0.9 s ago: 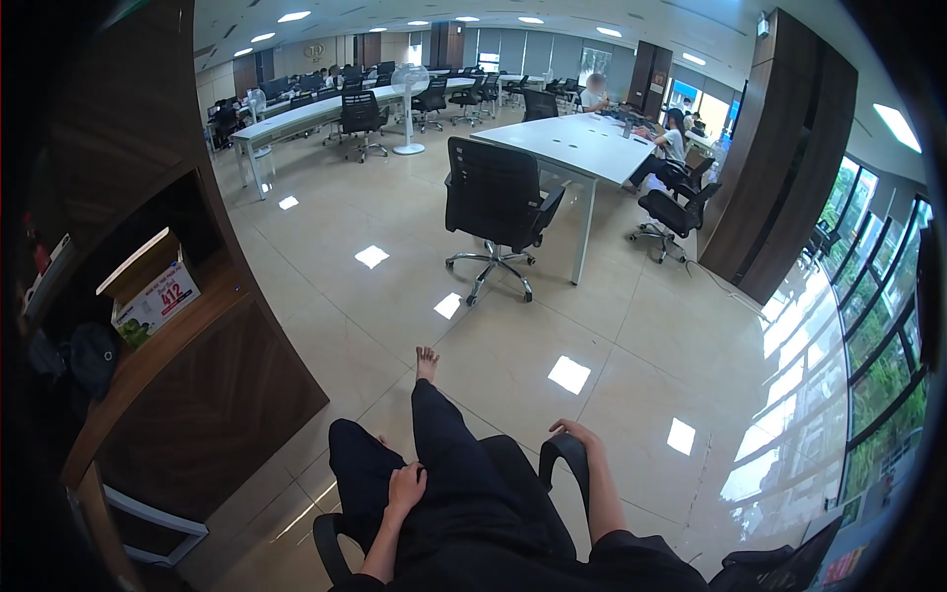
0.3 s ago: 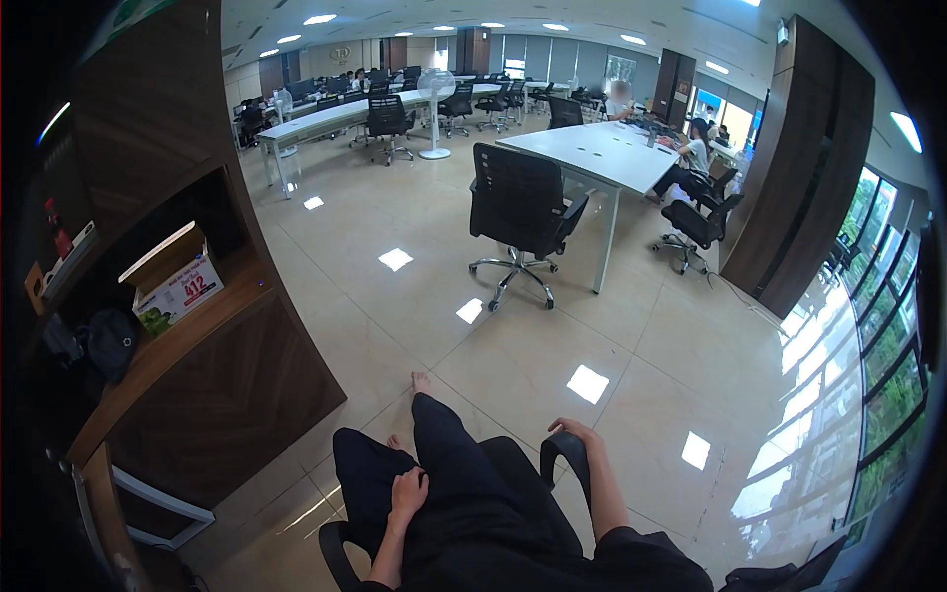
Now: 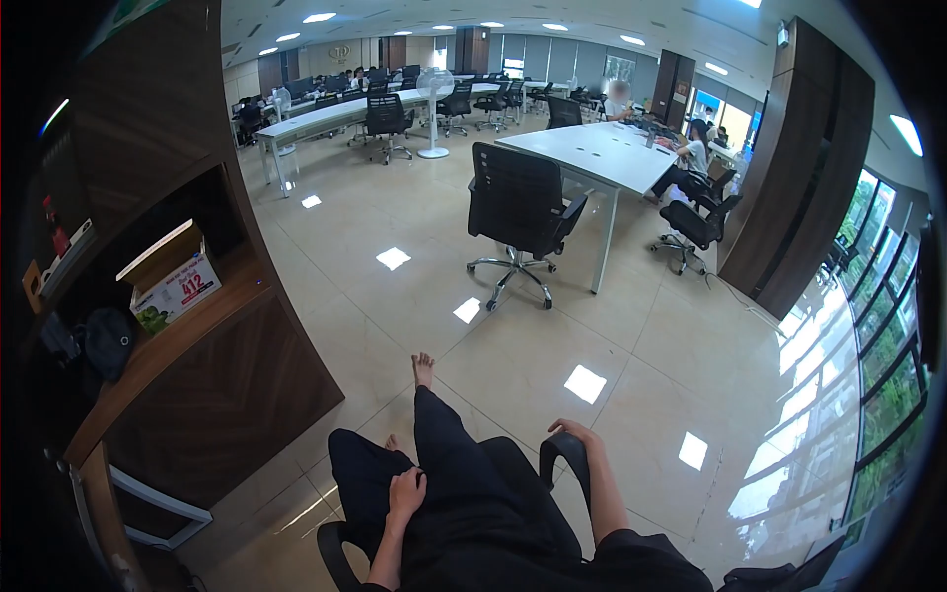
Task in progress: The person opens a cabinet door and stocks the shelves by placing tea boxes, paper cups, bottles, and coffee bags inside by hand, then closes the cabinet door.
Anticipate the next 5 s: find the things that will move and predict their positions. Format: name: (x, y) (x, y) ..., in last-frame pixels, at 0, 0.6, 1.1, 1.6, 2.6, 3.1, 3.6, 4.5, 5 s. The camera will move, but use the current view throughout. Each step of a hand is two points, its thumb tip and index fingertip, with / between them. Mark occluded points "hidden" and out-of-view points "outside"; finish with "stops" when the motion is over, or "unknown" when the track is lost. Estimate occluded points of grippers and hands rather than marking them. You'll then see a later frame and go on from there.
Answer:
left hand: (424, 475)/(420, 473) (419, 476)/(416, 473) (409, 485)/(405, 483) (401, 492)/(397, 491) (391, 497)/(389, 499) (384, 497)/(388, 507) (332, 486)/(335, 494) outside (220, 554)/(226, 557)
right hand: (558, 439)/(550, 429) (552, 433)/(544, 427) (534, 413)/(538, 410) (530, 394)/(543, 395) (499, 413)/(500, 409) (484, 421)/(489, 419) (422, 399)/(425, 396) (98, 148)/(98, 137) unknown

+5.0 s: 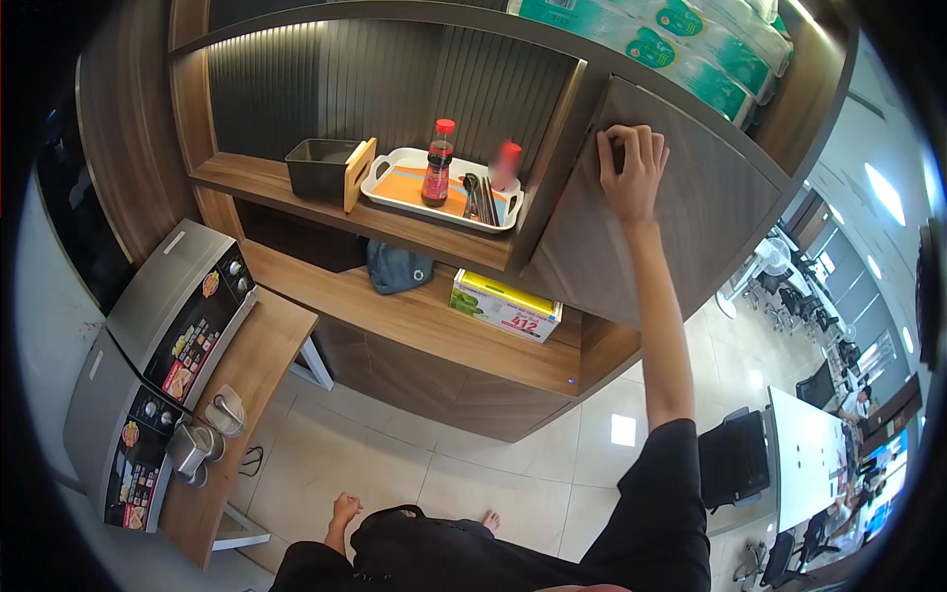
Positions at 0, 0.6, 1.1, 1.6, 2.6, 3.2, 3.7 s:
dark wood cabinet door: (669, 210) (660, 204) (656, 202) (656, 204) (648, 204) (643, 231) (642, 228)
left hand: (357, 500)/(356, 501) (359, 525)/(353, 525) (380, 491)/(377, 491) (373, 509)/(369, 509) (367, 517)/(362, 519) (387, 486)/(385, 486) (376, 499)/(373, 500)
right hand: (602, 140)/(611, 139) (595, 151)/(600, 156) (567, 217)/(571, 218) (567, 219)/(570, 222) (582, 115)/(588, 120) (570, 147)/(575, 152) (571, 146)/(576, 155)

